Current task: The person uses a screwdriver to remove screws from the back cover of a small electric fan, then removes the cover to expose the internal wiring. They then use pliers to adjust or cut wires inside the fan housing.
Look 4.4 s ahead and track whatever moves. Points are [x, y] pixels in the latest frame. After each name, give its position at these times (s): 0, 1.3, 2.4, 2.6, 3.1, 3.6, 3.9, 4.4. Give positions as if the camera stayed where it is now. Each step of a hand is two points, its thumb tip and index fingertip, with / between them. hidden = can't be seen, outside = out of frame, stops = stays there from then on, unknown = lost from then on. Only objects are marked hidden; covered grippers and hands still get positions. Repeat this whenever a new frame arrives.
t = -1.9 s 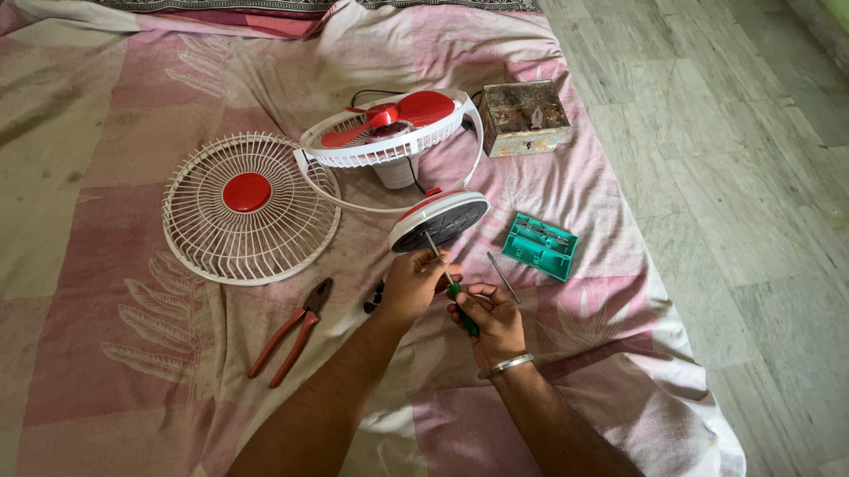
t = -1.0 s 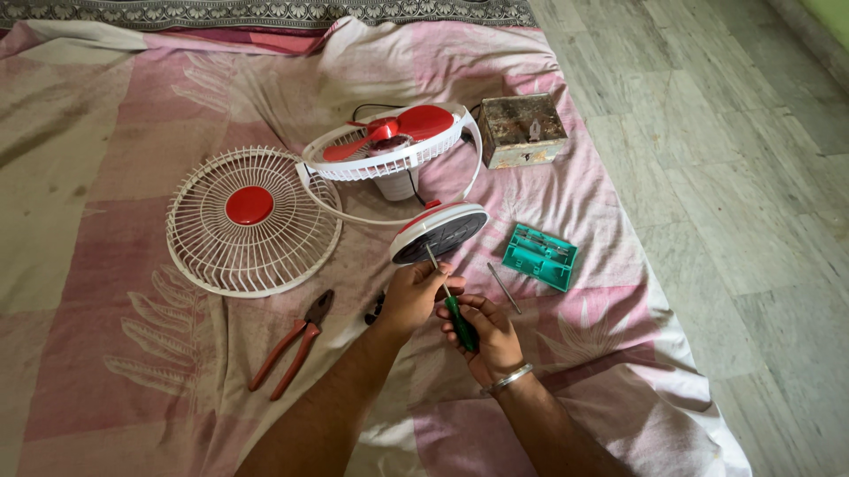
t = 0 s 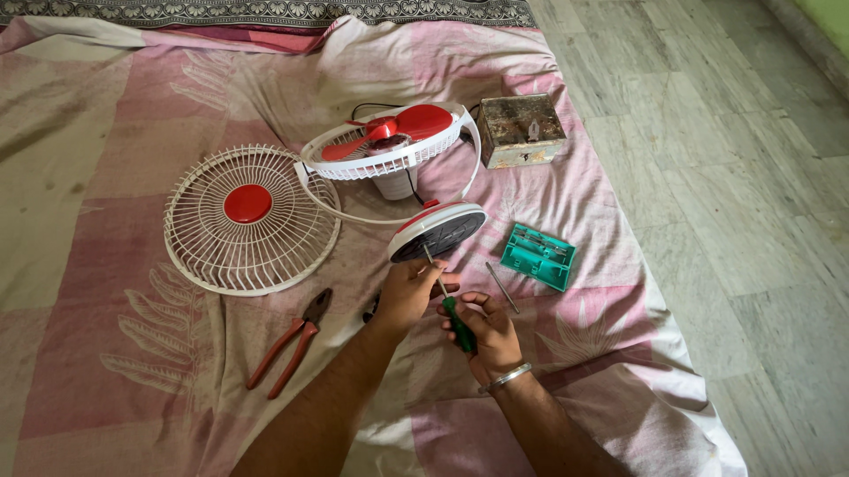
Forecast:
green-handled screwdriver: [448, 302] [446, 305] [443, 304] [444, 304] [446, 306] [451, 313] [464, 315] [470, 309]
left hand: [437, 266]/[445, 269] [432, 260]/[444, 268] [440, 261]/[446, 270] [437, 259]/[448, 263] [433, 254]/[438, 274] [425, 251]/[430, 251] [417, 257]/[418, 261] [395, 306]/[392, 299]
right hand: [462, 307]/[461, 299] [462, 309]/[460, 305] [451, 315]/[462, 306] [455, 312]/[461, 305] [452, 315]/[462, 306] [457, 325]/[463, 312] [474, 320]/[473, 312] [479, 315]/[478, 308]

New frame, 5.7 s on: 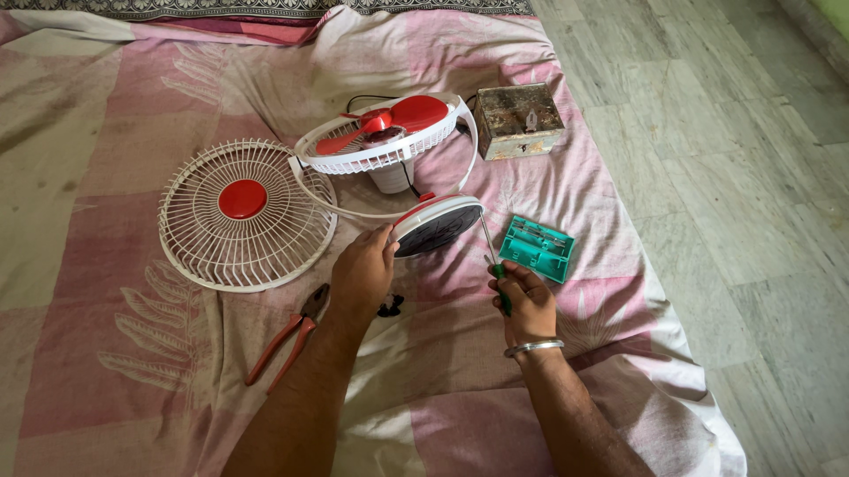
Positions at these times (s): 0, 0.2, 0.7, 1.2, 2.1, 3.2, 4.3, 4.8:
green-handled screwdriver: [496, 266] [491, 272] [481, 283] [471, 282] [475, 277] [489, 288] [534, 295] [527, 279]
round black base cover: [439, 231] [439, 231] [439, 231] [439, 231] [439, 231] [434, 272] [445, 283] [456, 298]
left hand: [395, 240]/[389, 226] [395, 239]/[389, 227] [394, 241]/[388, 226] [396, 242]/[389, 226] [398, 243]/[391, 225] [409, 288]/[379, 252] [417, 300]/[427, 274] [436, 323]/[444, 289]
right hand: [505, 278]/[502, 264] [499, 281]/[497, 268] [488, 290]/[485, 278] [477, 292]/[474, 278] [479, 287]/[475, 266] [495, 293]/[497, 294] [527, 301]/[537, 303] [497, 292]/[511, 297]

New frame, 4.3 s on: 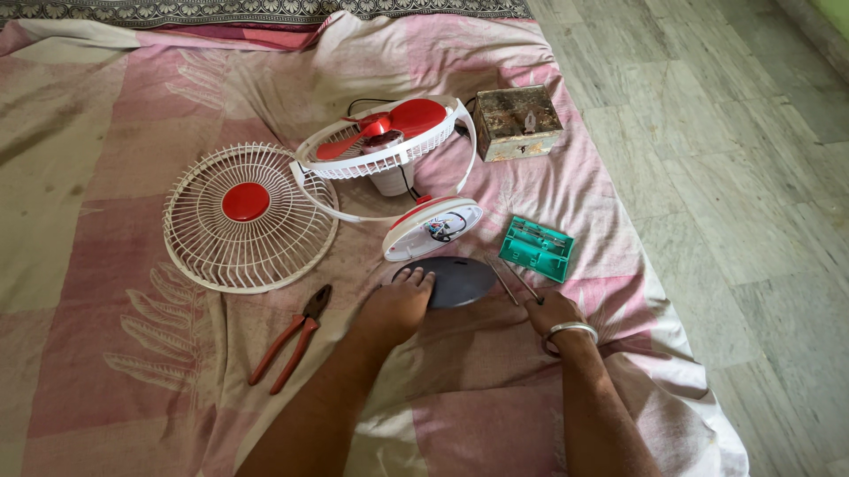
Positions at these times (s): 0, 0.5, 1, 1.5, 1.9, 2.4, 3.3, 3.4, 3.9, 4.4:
green-handled screwdriver: [533, 294] [526, 278] [515, 289] [573, 278] [590, 275] [588, 270] [499, 273] [516, 263] [510, 282] [518, 281]
round black base cover: [444, 282] [455, 297] [461, 306] [502, 266] [542, 233] [540, 223] stops
red-handled pliers: [296, 334] [296, 334] [296, 334] [296, 334] [296, 334] [296, 334] [296, 334] [296, 334] [296, 334] [336, 279]
left hand: [418, 299]/[427, 273] [436, 322]/[444, 288] [432, 320]/[418, 294] [424, 319]/[411, 295] [425, 320]/[414, 297] [413, 290]/[391, 285] [396, 243]/[385, 224] [397, 242]/[386, 222] [348, 284]/[323, 275] [347, 279]/[334, 279]
right hand: [527, 300]/[536, 303] [496, 291]/[510, 296] [503, 304]/[509, 302] [550, 278]/[552, 280] [565, 266]/[574, 269] [567, 258]/[570, 265] [500, 277]/[500, 276] [513, 268]/[509, 269] [499, 282]/[508, 275] [515, 288]/[519, 276]

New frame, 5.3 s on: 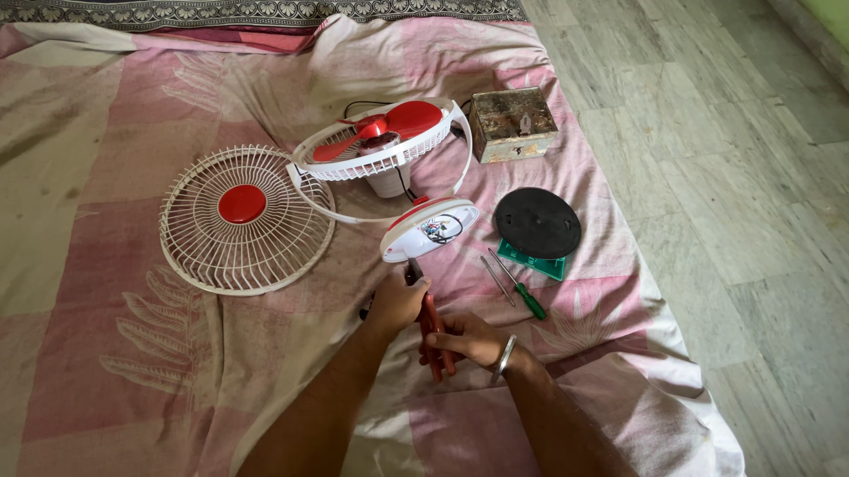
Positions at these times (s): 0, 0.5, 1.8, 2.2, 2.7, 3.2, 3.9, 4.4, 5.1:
white and red electric fan: [391, 175] [391, 175] [391, 175] [391, 174] [389, 176] [397, 188] [411, 188] [415, 188] [420, 191]
red-handled pliers: [430, 318] [470, 291] [473, 282] [473, 283] [468, 281] [466, 279] [465, 272] [487, 271] [437, 292]
left hand: [428, 278]/[418, 278] [423, 268]/[405, 272] [389, 233]/[389, 222] [373, 220]/[376, 218] [342, 195]/[353, 212] [348, 191]/[362, 221] [379, 206]/[381, 215] [381, 218]/[385, 203] [394, 224]/[401, 210]
right hand: [429, 338]/[425, 345] [467, 286]/[459, 294] [481, 278]/[472, 279] [482, 278]/[472, 279] [479, 280]/[470, 280] [477, 279]/[468, 279] [490, 271]/[479, 282] [498, 265]/[489, 257] [461, 299]/[439, 305]

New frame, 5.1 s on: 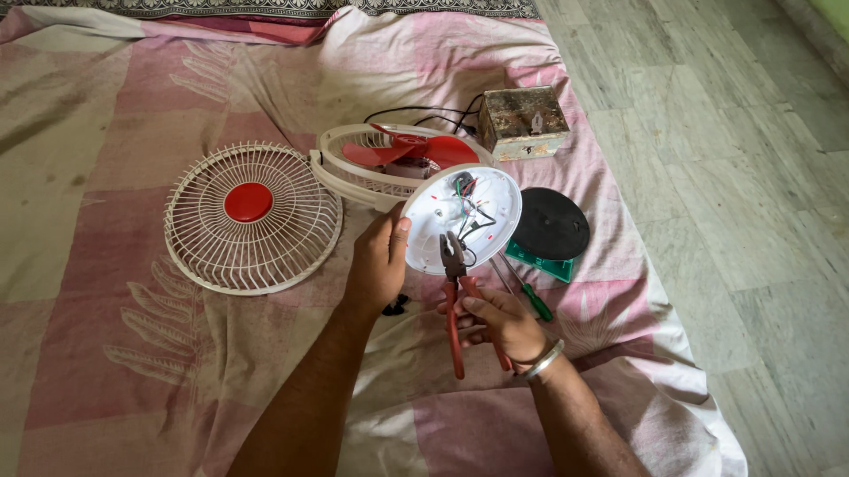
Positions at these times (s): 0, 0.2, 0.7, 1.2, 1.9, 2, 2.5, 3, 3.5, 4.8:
left hand: [404, 220]/[411, 207] [417, 228]/[419, 207] [429, 247]/[428, 224] stops
right hand: [469, 298]/[446, 304] [473, 295]/[460, 302] [476, 292]/[461, 302] [479, 294]/[462, 294] [483, 288]/[464, 296] [482, 288]/[463, 295] [476, 291]/[465, 300] [484, 281]/[452, 291] [492, 275]/[480, 303] [495, 284]/[459, 292]

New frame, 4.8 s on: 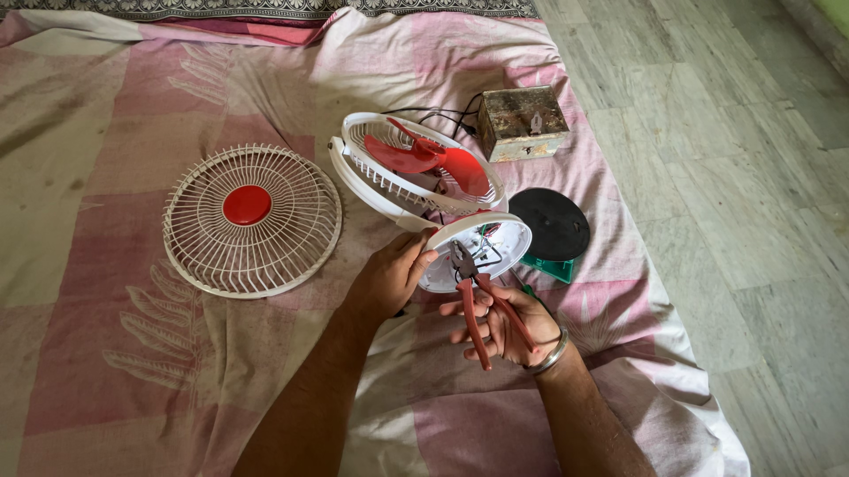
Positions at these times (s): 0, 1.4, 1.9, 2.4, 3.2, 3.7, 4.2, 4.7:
right hand: [497, 286]/[461, 293] [487, 290]/[464, 301] [486, 279]/[474, 307] [478, 306]/[474, 317] [487, 284]/[457, 293] [476, 299]/[459, 306] [490, 286]/[461, 294] [479, 293]/[463, 299]

